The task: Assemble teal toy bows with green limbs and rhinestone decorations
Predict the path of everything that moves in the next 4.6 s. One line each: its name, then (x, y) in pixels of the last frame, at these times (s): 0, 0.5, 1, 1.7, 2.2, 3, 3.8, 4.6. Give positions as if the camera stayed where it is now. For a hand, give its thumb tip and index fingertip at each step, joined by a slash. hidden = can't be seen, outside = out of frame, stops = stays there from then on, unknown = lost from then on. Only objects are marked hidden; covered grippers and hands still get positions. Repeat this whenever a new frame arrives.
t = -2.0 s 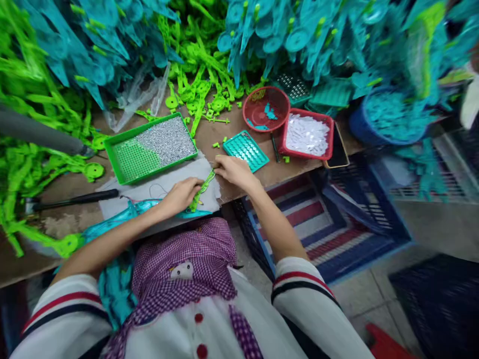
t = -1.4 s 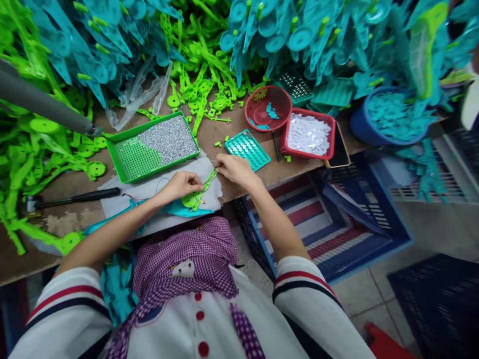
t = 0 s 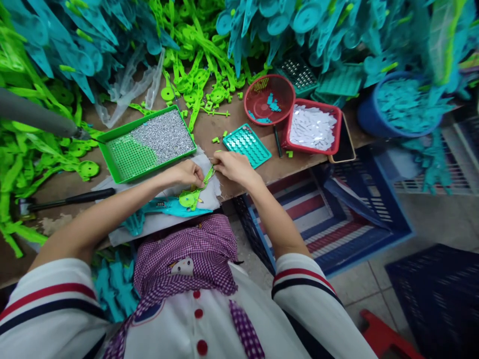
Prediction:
teal toy bow with green limbs: (144, 211) (145, 210) (141, 213) (143, 215) (143, 215) (135, 213) stops
left hand: (203, 188)/(200, 183) (203, 187)/(202, 184) (203, 187)/(203, 180) (203, 188)/(215, 184) (203, 186)/(213, 179) (189, 201)/(196, 195) (173, 203)/(185, 198) (174, 204)/(184, 200)
right hand: (216, 167)/(214, 167) (216, 169)/(211, 167) (215, 173)/(214, 173) (216, 171)/(215, 172) (212, 181)/(206, 175) (198, 182)/(207, 179) (198, 183)/(208, 179) (194, 188)/(201, 175)

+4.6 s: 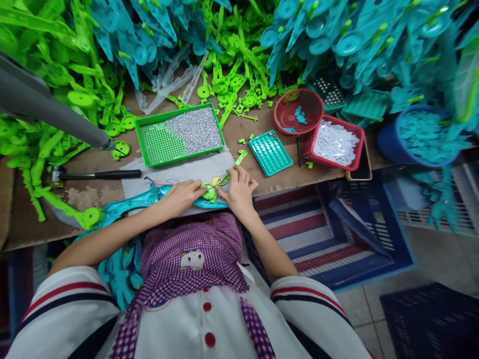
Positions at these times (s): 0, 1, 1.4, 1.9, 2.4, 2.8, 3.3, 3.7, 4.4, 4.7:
teal toy bow with green limbs: (156, 195) (153, 198) (156, 202) (157, 204) (158, 205) (156, 206) (157, 207) (156, 208) (158, 204) (157, 203)
left hand: (196, 194)/(205, 192) (185, 193)/(193, 195) (182, 191)/(188, 193) (182, 189)/(189, 194) (183, 188)/(187, 194) (182, 186)/(190, 192) (184, 187)/(188, 194) (183, 186)/(189, 193) (198, 192)/(203, 188) (198, 190)/(205, 187)
right hand: (216, 182)/(223, 172) (200, 194)/(193, 190) (197, 197)/(194, 193) (199, 196)/(192, 190) (198, 197)/(193, 193) (198, 197)/(194, 194) (200, 198)/(193, 195) (202, 199)/(192, 196) (221, 181)/(216, 176) (212, 186)/(209, 181)

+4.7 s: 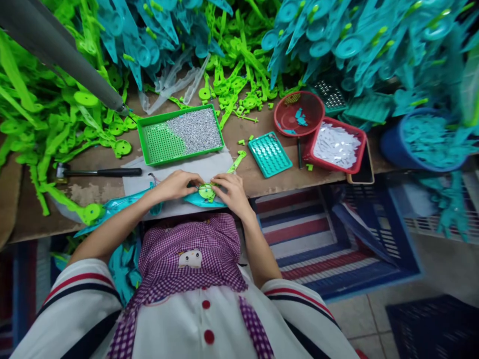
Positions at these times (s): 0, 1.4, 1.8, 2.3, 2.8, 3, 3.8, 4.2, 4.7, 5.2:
teal toy bow with green limbs: (156, 201) (156, 198) (155, 199) (148, 196) (143, 195) (143, 195) (158, 197) stops
clear plastic blade piece: hidden hidden hidden (187, 75) (197, 81) (192, 143) (235, 178) stops
left hand: (197, 190)/(204, 187) (197, 188)/(214, 188) (197, 188)/(215, 189) (171, 208)/(180, 204) (160, 192)/(162, 183) (190, 143)/(199, 132) (212, 206)/(213, 183) (215, 201)/(216, 182) (209, 199)/(211, 183) (219, 192)/(220, 181)
right hand: (210, 186)/(208, 182) (227, 197)/(216, 188) (227, 187)/(218, 177) (187, 80)/(188, 80) (199, 101)/(200, 86) (209, 159)/(201, 152) (223, 185)/(231, 185) (220, 185)/(234, 182) (234, 182)/(240, 181) (240, 164)/(241, 154)

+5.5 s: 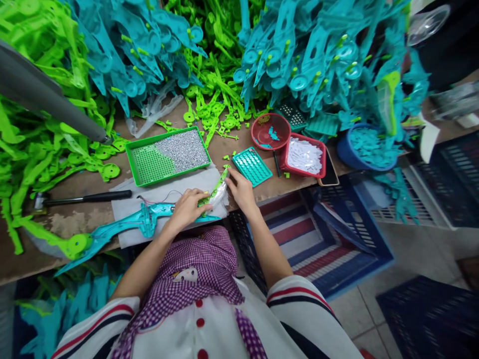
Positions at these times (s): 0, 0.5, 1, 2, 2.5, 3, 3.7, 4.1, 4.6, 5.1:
green limb cover piece: hidden hidden hidden (220, 133) (233, 177) (222, 179) (221, 184) (220, 185) (220, 185) (210, 181)
left hand: (210, 205)/(211, 196) (210, 204)/(210, 196) (210, 204)/(210, 196) (211, 205)/(212, 198) (210, 203)/(206, 182) (210, 196)/(208, 191) (208, 203)/(204, 199) (207, 203)/(204, 199) (208, 203)/(204, 198) (207, 197)/(207, 192)
right hand: (225, 178)/(223, 167) (225, 178)/(222, 170) (222, 148)/(216, 140) (215, 146)/(207, 145) (256, 163)/(252, 160) (234, 172)/(234, 168) (229, 170)/(228, 169) stops

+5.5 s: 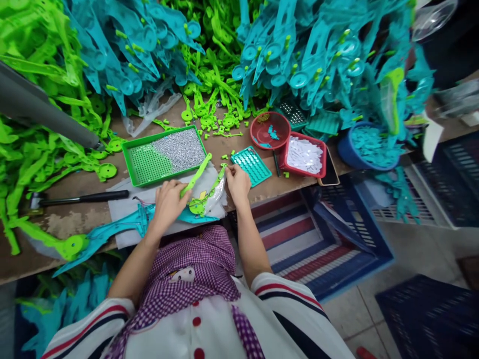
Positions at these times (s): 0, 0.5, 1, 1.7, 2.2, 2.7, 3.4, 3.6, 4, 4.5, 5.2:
clear plastic blade piece: (216, 196) (216, 196) (217, 196) (216, 196) (220, 191) (222, 190) (224, 189) (223, 189) (221, 189) (215, 200) (214, 195)
green limb cover piece: (196, 177) (202, 178) (203, 176) (205, 175) (215, 183) (218, 182) (218, 183) (218, 184) (216, 185) (211, 191) (211, 191)
left hand: (189, 190)/(189, 186) (201, 200)/(200, 203) (198, 198)/(201, 199) (199, 188)/(203, 179) (210, 195)/(215, 185) (216, 199)/(221, 187) (215, 199)/(220, 185) (215, 199)/(220, 187) (214, 199)/(218, 188) (204, 202)/(208, 195) (199, 201)/(202, 199)
right hand: (226, 169)/(225, 169) (226, 168)/(225, 169) (226, 167)/(226, 164) (225, 168)/(225, 167) (226, 168)/(225, 168) (228, 168)/(223, 166) (228, 171)/(223, 160) (228, 173)/(222, 161) (228, 175)/(224, 162) (224, 174)/(220, 162) (230, 178)/(220, 166)

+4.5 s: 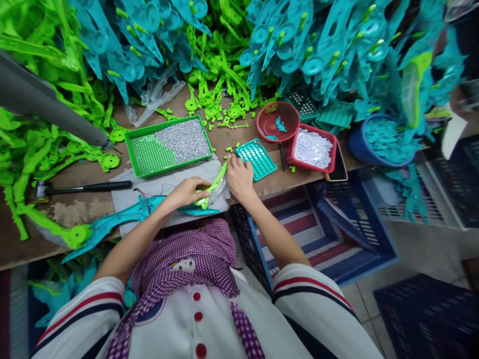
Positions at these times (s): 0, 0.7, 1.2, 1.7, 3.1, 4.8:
green limb cover piece: (215, 183) (215, 183) (213, 185) (213, 185) (206, 194) (204, 198)
gray electric screwdriver: (46, 104) (46, 104) (46, 104) (46, 104) (46, 104) (6, 106)
left hand: (207, 195)/(211, 188) (202, 193)/(205, 192) (199, 194)/(202, 193) stops
right hand: (228, 167)/(225, 154) (234, 171)/(224, 159) (234, 170)/(224, 158) (235, 171)/(225, 159) (74, 121)/(72, 68) (32, 130)/(49, 102)

